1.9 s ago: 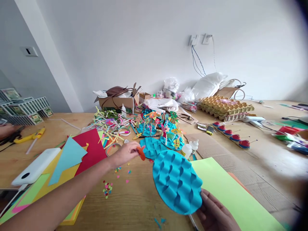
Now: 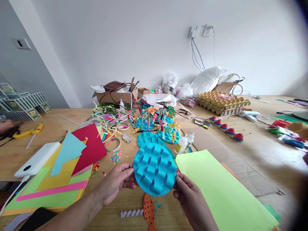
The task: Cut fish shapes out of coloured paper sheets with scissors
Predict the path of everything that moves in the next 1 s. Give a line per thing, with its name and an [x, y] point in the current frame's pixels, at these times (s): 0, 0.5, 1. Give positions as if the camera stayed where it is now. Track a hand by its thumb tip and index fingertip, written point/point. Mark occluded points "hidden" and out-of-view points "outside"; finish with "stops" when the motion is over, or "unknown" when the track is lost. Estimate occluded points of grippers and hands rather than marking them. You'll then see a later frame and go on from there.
blue wavy paper disc: [155, 169] [126, 127] [126, 126]
left hand: [137, 169]/[140, 172] [117, 128]/[119, 127] [117, 126]/[118, 125]

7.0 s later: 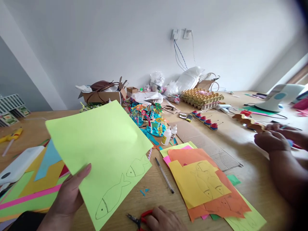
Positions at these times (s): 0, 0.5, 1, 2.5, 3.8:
large light green paper sheet: [100, 149] [106, 151] [112, 154] [124, 148] [116, 150]
red-handled scissors: [141, 221] [159, 199] [185, 167] [162, 172] [138, 208]

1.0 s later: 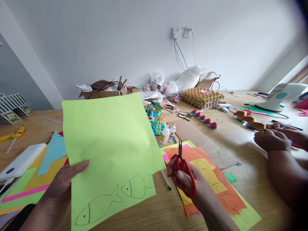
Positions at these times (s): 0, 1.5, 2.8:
large light green paper sheet: [112, 151] [124, 146] [115, 146]
red-handled scissors: [181, 164] [159, 168] [135, 201]
left hand: [92, 158]/[94, 144] [82, 200]/[86, 173] [103, 148]/[110, 136]
right hand: [175, 170]/[169, 167] [146, 164]/[146, 155] [132, 204]/[129, 227]

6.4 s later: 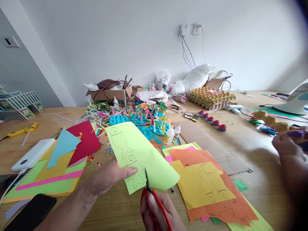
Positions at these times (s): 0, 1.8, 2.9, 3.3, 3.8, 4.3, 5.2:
large light green paper sheet: [144, 156] [146, 163] [150, 165] [149, 164] [150, 166] [151, 168] [151, 171]
red-handled scissors: [151, 192] [150, 202] [152, 192] [152, 192] [153, 191] [153, 190] [151, 190]
left hand: [138, 168]/[142, 153] [137, 182]/[149, 166] [143, 186]/[155, 170] [143, 185]/[155, 171] [144, 190]/[156, 175] [145, 190]/[156, 174] [142, 169]/[143, 153]
right hand: [149, 193]/[142, 210] [152, 202]/[143, 226] [150, 194]/[143, 210] [151, 193]/[144, 211] [153, 192]/[144, 212] [153, 189]/[148, 212] [149, 188]/[146, 213]

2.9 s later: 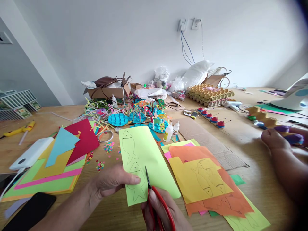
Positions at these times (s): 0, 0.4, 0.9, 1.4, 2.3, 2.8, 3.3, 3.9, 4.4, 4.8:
large light green paper sheet: [148, 162] [148, 161] [149, 163] [150, 164] [150, 167] [151, 168] [153, 170] [154, 171] [155, 171] [156, 169]
red-handled scissors: [151, 189] [151, 188] [152, 188] [152, 186] [150, 186] [148, 186] [149, 185] [149, 184] [148, 183] [148, 182]
left hand: [142, 183]/[154, 167] [142, 182]/[154, 168] [142, 187]/[154, 172] [143, 187]/[154, 171] [141, 167]/[142, 150] [142, 168]/[144, 155] [144, 172]/[142, 154] [139, 164]/[142, 152] [140, 166]/[145, 156] [141, 168]/[146, 162]

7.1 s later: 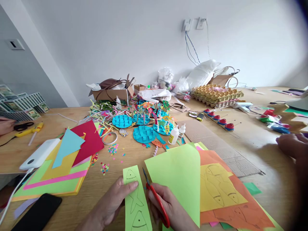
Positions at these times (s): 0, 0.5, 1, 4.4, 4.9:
large light green paper sheet: [177, 180] [177, 180] [177, 180] [74, 143] [75, 141]
red-handled scissors: [150, 187] [184, 188] [218, 189] hidden [185, 188]
green paper strip with two fish drawings: [135, 202] [143, 202] stops
left hand: [140, 182]/[145, 183] [132, 183]/[134, 177] [157, 160]/[157, 156] [65, 133]/[64, 131] [96, 140]/[98, 137]

